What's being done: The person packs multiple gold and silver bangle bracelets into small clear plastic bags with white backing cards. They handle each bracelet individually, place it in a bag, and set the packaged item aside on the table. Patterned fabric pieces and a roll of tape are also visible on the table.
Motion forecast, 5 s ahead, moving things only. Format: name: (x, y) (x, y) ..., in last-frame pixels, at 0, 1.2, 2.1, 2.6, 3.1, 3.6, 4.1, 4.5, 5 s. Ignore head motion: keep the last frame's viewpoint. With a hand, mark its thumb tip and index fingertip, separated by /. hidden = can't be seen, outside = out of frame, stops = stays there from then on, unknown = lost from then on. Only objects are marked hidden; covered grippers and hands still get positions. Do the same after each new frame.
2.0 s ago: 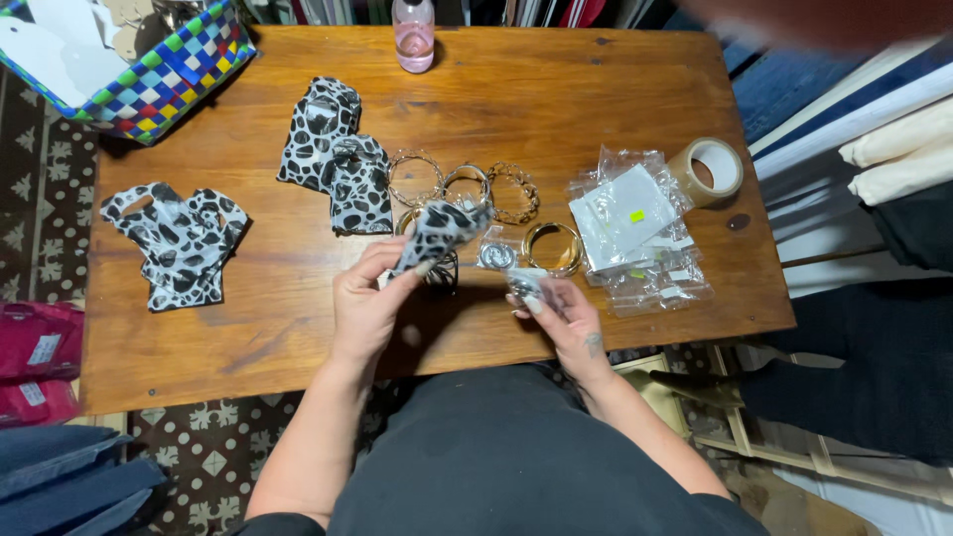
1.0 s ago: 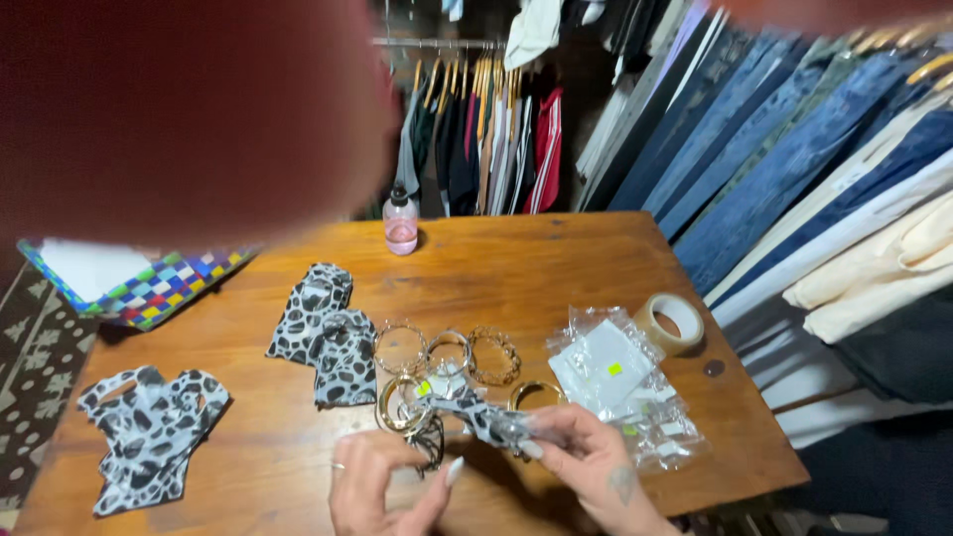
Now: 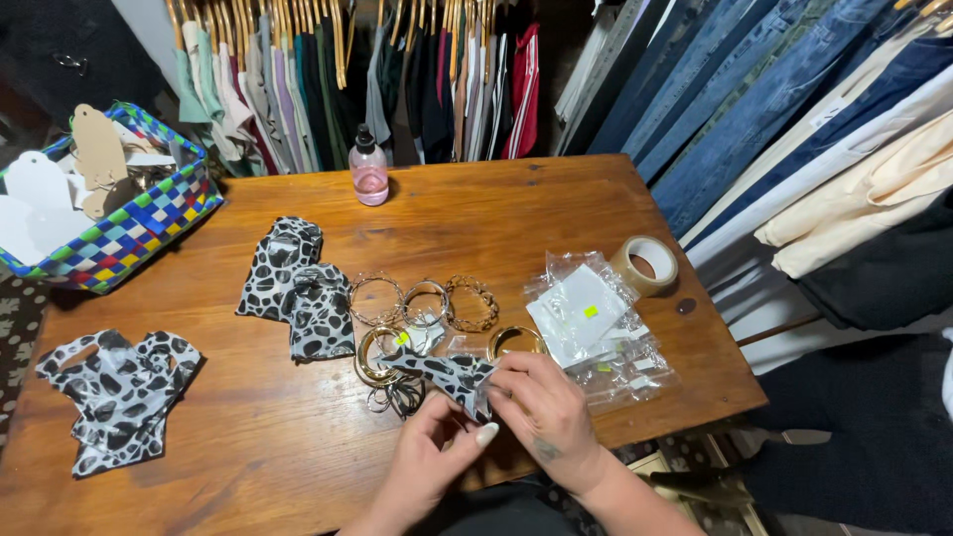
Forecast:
black and white patterned bag: (442, 372) (402, 412) (280, 309) stops
black and white patterned bag: (104, 399) (104, 399) (101, 373) (123, 367) (303, 353) (400, 354) (413, 383) (401, 370) (409, 356)
small clear packet of silver rings: (452, 363) (452, 363) (452, 363) (452, 363) (449, 364) (488, 406) (497, 399) (505, 393) (457, 401)
small jewelry piece with white tag: hidden hidden (470, 387) (478, 383) hidden hidden hidden (458, 416) (458, 416)
left hand: (486, 427)/(474, 417) (385, 407)/(385, 398) (192, 385)/(111, 384) (143, 378)/(125, 379) (291, 382)/(294, 369) (400, 391)/(405, 379) (433, 396)/(405, 386) (407, 384)/(396, 383) (436, 391)/(427, 392)
right hand: (490, 387)/(492, 380) (452, 406)/(437, 378) (482, 406)/(478, 388) (493, 401)/(488, 387) (460, 377)/(453, 354) (509, 403)/(482, 395) (457, 426)/(452, 417) (518, 402)/(507, 372) (466, 417)/(473, 403)

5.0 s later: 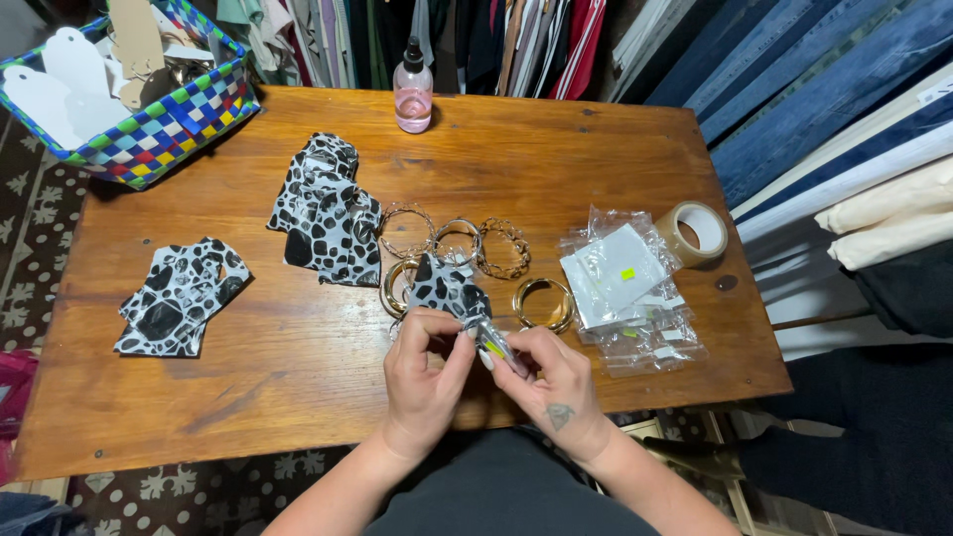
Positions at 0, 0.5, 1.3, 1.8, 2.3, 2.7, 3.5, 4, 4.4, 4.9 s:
black and white patterned bag: (445, 292) (484, 309) (472, 306) (453, 341) (292, 272) (282, 248) stops
black and white patterned bag: (182, 298) (182, 298) (182, 298) (182, 298) (182, 298) (180, 291) (198, 278) (273, 301) (290, 299) (188, 303)
black and white patterned bag: hidden hidden hidden hidden hidden hidden (180, 289) (248, 317) (277, 318) (277, 335)
small clear packet of silver rings: (493, 344) (509, 346) (518, 335) hidden hidden hidden hidden hidden hidden hidden
earring packet with white card: (446, 273) (446, 273) (446, 273) (446, 273) (446, 273) (446, 273) (439, 276) (464, 309) (461, 304) (492, 302)
left hand: (467, 331)/(457, 330) (476, 348)/(469, 344) (491, 363)/(485, 352) (511, 392)/(498, 384) (326, 302)/(307, 289) (228, 247)/(171, 236) (189, 297)/(184, 290) (273, 342)/(255, 317) (299, 331)/(297, 323) (207, 329)/(192, 340)
right hand: (493, 361)/(501, 348) (505, 352)/(525, 350) (510, 340)/(523, 336) (486, 345)/(514, 312) (480, 338)/(465, 301) (480, 345)/(481, 328) (470, 272)/(467, 270) (492, 305)/(487, 294) (480, 324)/(475, 296) (518, 317)/(501, 299)

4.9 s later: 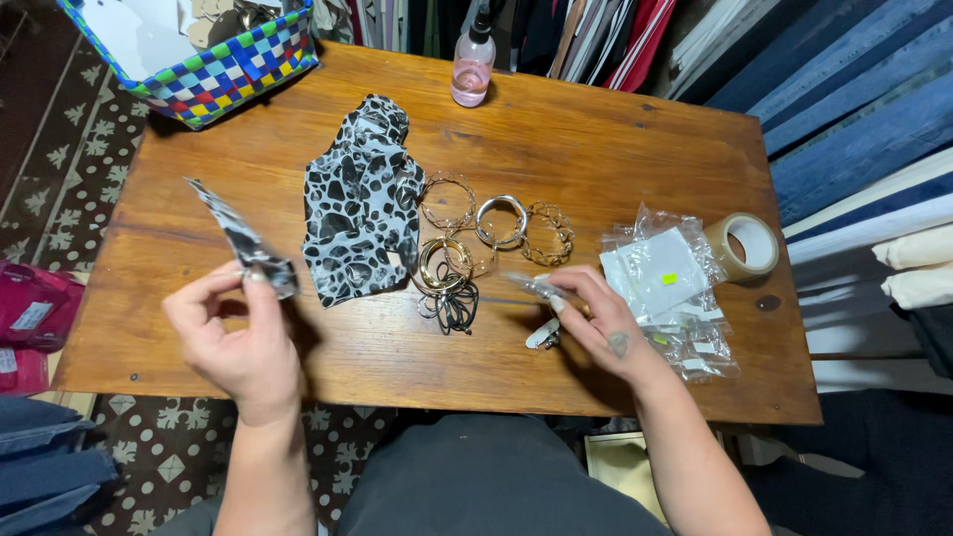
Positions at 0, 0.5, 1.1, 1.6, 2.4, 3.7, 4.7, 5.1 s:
black and white patterned bag: (246, 241) (421, 243) (427, 249) (469, 259) (396, 283) (422, 321) (421, 297) (420, 299)
earring packet with white card: (533, 284) (487, 305) (487, 304) (503, 313) hidden hidden hidden hidden
black cord necklace: (454, 305) (454, 305) (454, 305) (454, 305) (454, 305) (499, 307) hidden hidden
left hand: (258, 270)/(244, 278) (428, 285)/(427, 280) (458, 291)/(461, 282) (482, 314)/(485, 306) (376, 281)/(372, 273) (421, 295)/(415, 289) (457, 319)/(458, 317) (449, 322)/(452, 320)
right hand: (558, 303)/(542, 283) (516, 319)/(512, 291) (510, 312)/(507, 292) (514, 317)/(517, 306) (497, 304)/(506, 264) (530, 308)/(527, 303) (449, 349)/(454, 337) (422, 384)/(442, 364)

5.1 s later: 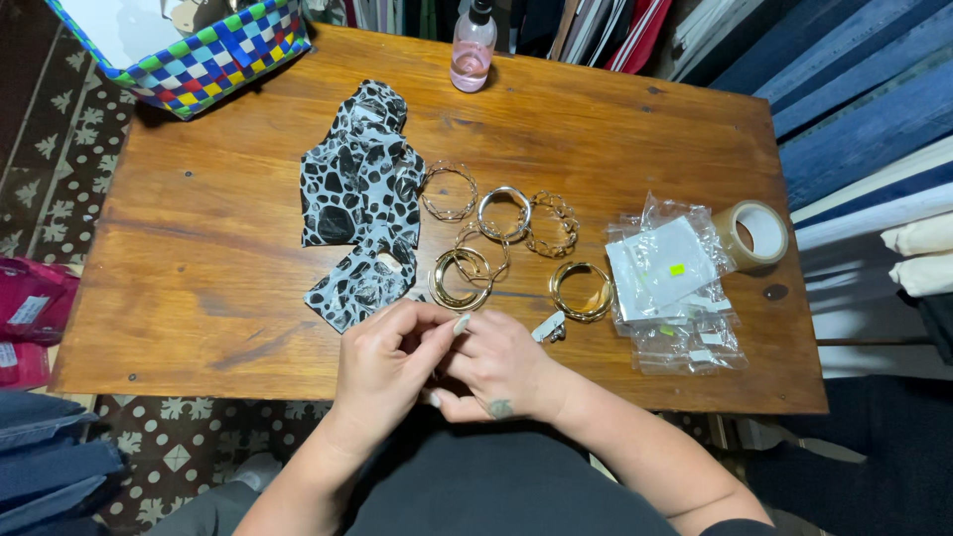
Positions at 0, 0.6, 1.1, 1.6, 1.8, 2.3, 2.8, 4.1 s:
black and white patterned bag: (422, 297) (420, 299) (323, 216) stops
black and white patterned bag: (356, 287) (356, 287) (364, 305) (461, 316) (482, 329) (479, 353) (488, 354) (364, 236)
small jewelry piece with white tag: (549, 328) (549, 328) (549, 328) (549, 328) (549, 328) (555, 335) (552, 353) hidden
left hand: (454, 323)/(456, 320) (402, 328)/(414, 286) (333, 235)/(295, 199) (483, 346)/(438, 275) (472, 336)/(443, 284) (488, 349)/(463, 309) (509, 357)/(475, 310) (386, 242)/(339, 198)
right hand: (426, 385)/(447, 364) (457, 311)/(448, 285) (398, 271)/(412, 262) (474, 339)/(484, 336) (502, 369)/(503, 359) (553, 347)/(541, 327) (535, 366)/(541, 341) (583, 331)/(594, 305)

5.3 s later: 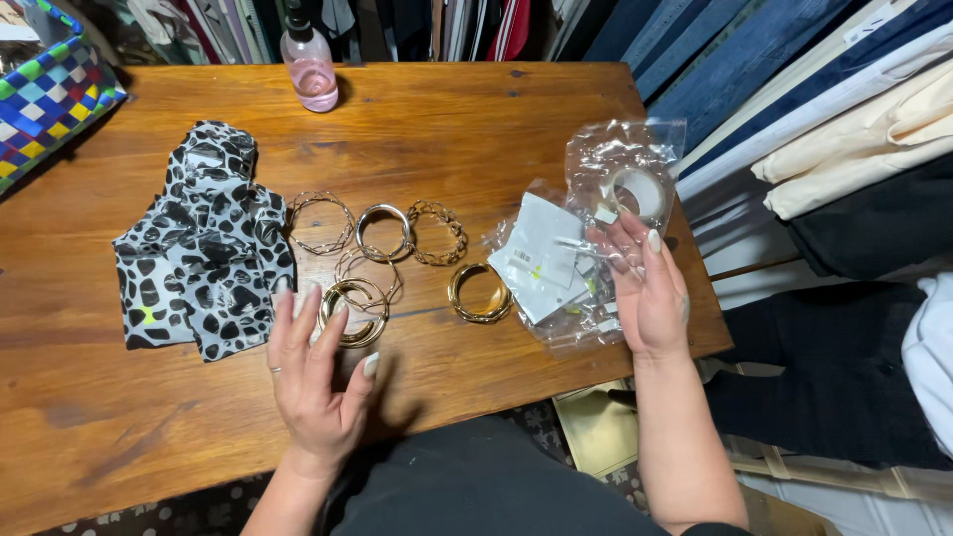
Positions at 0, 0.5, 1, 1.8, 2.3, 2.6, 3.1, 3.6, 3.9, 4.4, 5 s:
clear plastic bag with yellow sticker: (622, 182) (412, 302) (350, 396) (298, 389) (284, 395) (290, 386) (295, 381) (289, 384) (286, 387) (294, 381) (281, 388)
thin gold bangle: hidden hidden hidden (460, 293) (460, 293) (460, 293) (460, 293) (461, 286) (461, 301) (395, 362) (366, 363)
left hand: (371, 360)/(345, 310) (387, 307)/(393, 293) (314, 414)/(331, 393) (312, 439)/(272, 377) (315, 409)/(311, 386) (360, 410)/(326, 385) (336, 403)/(326, 384) (317, 396)/(314, 387) (312, 391)/(311, 384) (329, 380)/(317, 395) (342, 382)/(334, 399)
right hand: (651, 238)/(623, 216) (473, 344)/(446, 305) (402, 419)/(390, 389) (450, 319)/(453, 314) (426, 256)/(435, 245) (440, 242)/(447, 237) (473, 231)/(476, 214) (440, 306)/(458, 310) (458, 300)/(463, 300) (428, 334)/(420, 338) (398, 353)/(389, 338)

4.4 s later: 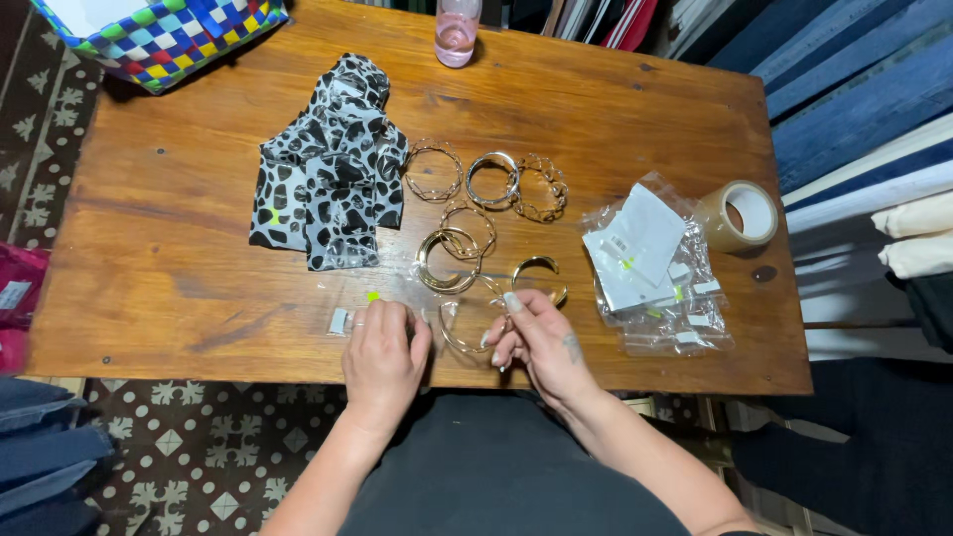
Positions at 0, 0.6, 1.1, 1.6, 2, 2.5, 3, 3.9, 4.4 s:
clear plastic bag with yellow sticker: (390, 310) (391, 309) (454, 290) (493, 336) (511, 348) (510, 391) (512, 354) (542, 97) (550, 104)
thin gold bangle: (474, 320) (450, 313) (464, 301) (498, 331) (511, 352) (510, 403) (511, 362) (543, 94) (550, 103)
clear bag with white backing card: (642, 235) (642, 235) (642, 235) (642, 235) (642, 235) (642, 235) (642, 235) (642, 235) (667, 215)
left hand: (416, 319)/(404, 329) (439, 319)/(427, 333) (490, 324)/(480, 332) (490, 307)/(492, 267) (485, 297)/(496, 279) (472, 350)/(483, 351) (491, 348)/(463, 338) (441, 306)/(442, 291) (495, 318)/(497, 303)
right hand: (517, 299)/(506, 302) (486, 309)/(479, 294) (500, 307)/(485, 283) (513, 325)/(524, 267) (543, 302)/(530, 289) (554, 360)/(533, 367) (540, 338)/(545, 320) (534, 76)/(564, 73) (693, 178)/(700, 178)

